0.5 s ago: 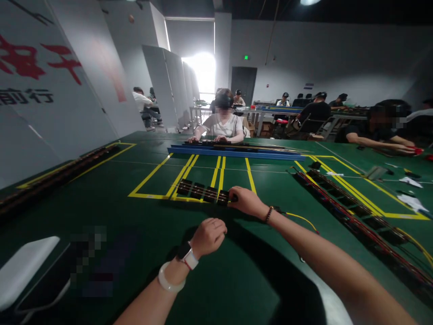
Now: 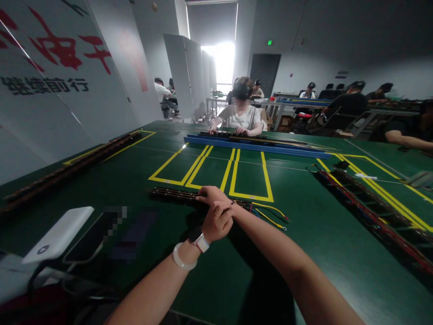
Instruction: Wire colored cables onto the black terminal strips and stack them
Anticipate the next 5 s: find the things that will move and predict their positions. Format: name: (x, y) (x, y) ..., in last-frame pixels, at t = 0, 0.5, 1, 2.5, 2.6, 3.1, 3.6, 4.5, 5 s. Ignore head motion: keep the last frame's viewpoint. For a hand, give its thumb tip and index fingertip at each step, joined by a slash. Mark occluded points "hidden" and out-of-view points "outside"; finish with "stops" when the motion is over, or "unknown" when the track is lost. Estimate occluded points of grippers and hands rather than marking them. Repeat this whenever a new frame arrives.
black terminal strip with yellow and blue leads: (198, 199) (202, 200) (207, 201) (203, 202) stops
left hand: (230, 215)/(236, 215) (245, 215)/(247, 221) (264, 222)/(262, 227) (258, 217)/(261, 225) (258, 218)/(262, 227) (258, 218)/(262, 229) (255, 217)/(257, 225) (258, 225)/(261, 232) (260, 220)/(260, 228)
right hand: (197, 199)/(199, 195) (266, 205)/(264, 198) (260, 219)/(261, 218) (262, 211)/(265, 215) (262, 207)/(268, 209) (262, 212)/(262, 209) (263, 226)/(255, 224) (235, 206)/(235, 206) (262, 212)/(260, 209)

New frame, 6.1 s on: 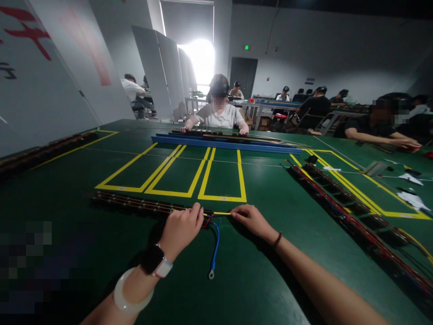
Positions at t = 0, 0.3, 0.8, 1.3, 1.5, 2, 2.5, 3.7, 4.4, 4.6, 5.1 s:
left hand: (205, 215)/(203, 215) (208, 216)/(211, 204) (223, 240)/(226, 233) (221, 231)/(220, 236) (224, 229)/(225, 233) (223, 226)/(223, 232) (223, 226)/(224, 234) (222, 223)/(223, 232) (222, 233)/(223, 238) (224, 233)/(225, 236) (222, 228)/(219, 244)
right hand: (232, 214)/(229, 216) (232, 214)/(229, 216) (232, 214)/(229, 216) (227, 228)/(229, 228) (228, 222)/(226, 223) (224, 239)/(220, 229) (225, 238)/(236, 247) (232, 239)/(221, 239) (194, 215)/(198, 216) (197, 216)/(197, 213) (228, 218)/(228, 219)

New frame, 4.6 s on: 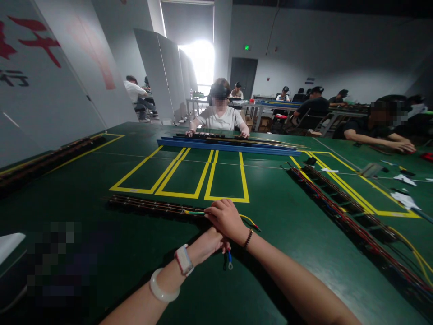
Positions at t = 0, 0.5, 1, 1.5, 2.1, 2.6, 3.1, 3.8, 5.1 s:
black terminal strip with yellow and blue leads: (165, 209) (167, 208) (166, 209) (166, 209) (166, 211) (164, 211) (188, 190) (218, 171) (219, 170)
black terminal strip with red wiring and end box: (341, 216) (341, 216) (341, 216) (341, 216) (341, 216) (341, 216) (341, 216) (341, 216) (336, 204)
left hand: (231, 231)/(232, 233) (229, 226)/(227, 241) (223, 225)/(220, 229) (215, 216)/(215, 215) (230, 237)/(235, 236) (229, 244)/(233, 243) stops
right hand: (207, 216)/(207, 213) (234, 217)/(234, 218) (235, 216)/(234, 217) (234, 216)/(234, 217) (233, 210)/(232, 211) (207, 217)/(212, 210) (229, 186)/(231, 180) (251, 175)/(253, 170) (341, 216)/(357, 222)

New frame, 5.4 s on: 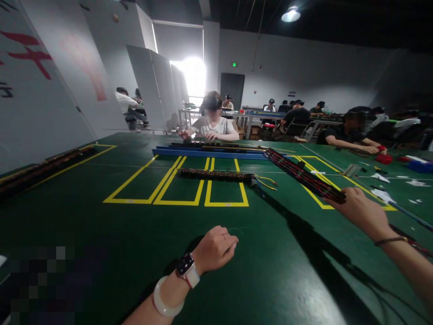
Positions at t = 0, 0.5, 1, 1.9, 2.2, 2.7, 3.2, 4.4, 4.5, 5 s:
black terminal strip with red wiring and end box: (313, 181) (210, 206) (174, 214) (179, 216) (178, 215) (164, 214) (158, 213) stops
left hand: (234, 245)/(238, 244) (238, 251)/(242, 249) (236, 251)/(239, 251) (240, 240)/(243, 245) (243, 240)/(246, 246) (245, 243)/(243, 245) (234, 232)/(235, 237) (236, 236)/(236, 239) stops
right hand: (325, 198)/(339, 197) (227, 215)/(237, 205) (188, 221)/(201, 212) (260, 218)/(263, 219) (258, 221)/(265, 227) (240, 226)/(246, 229) (234, 227)/(237, 236) (238, 245)/(229, 228) (236, 244)/(230, 226) (232, 213)/(238, 212)

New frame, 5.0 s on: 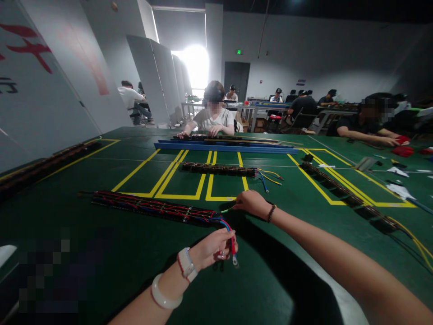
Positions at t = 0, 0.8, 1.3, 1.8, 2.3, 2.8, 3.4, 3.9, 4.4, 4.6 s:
right hand: (234, 209)/(239, 207) (237, 222)/(233, 221) (203, 213)/(208, 215) (237, 221)/(231, 215) (237, 217)/(229, 208) (236, 207)/(233, 195) (243, 223)/(238, 213) (242, 227)/(242, 226) (237, 233)/(239, 233) (238, 232)/(239, 233)

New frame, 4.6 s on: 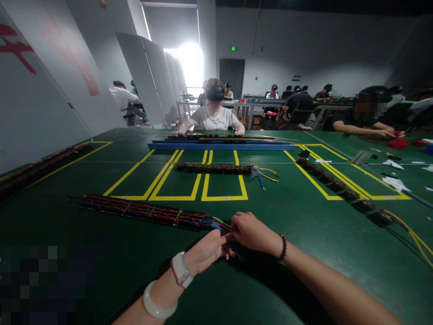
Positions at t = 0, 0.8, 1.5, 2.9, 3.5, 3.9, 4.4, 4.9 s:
right hand: (233, 232)/(236, 233) (237, 230)/(235, 231) (232, 232)/(235, 229) (234, 226)/(236, 225) (234, 226)/(235, 225) (236, 220)/(238, 220) (238, 218)/(236, 218) (232, 225)/(231, 225)

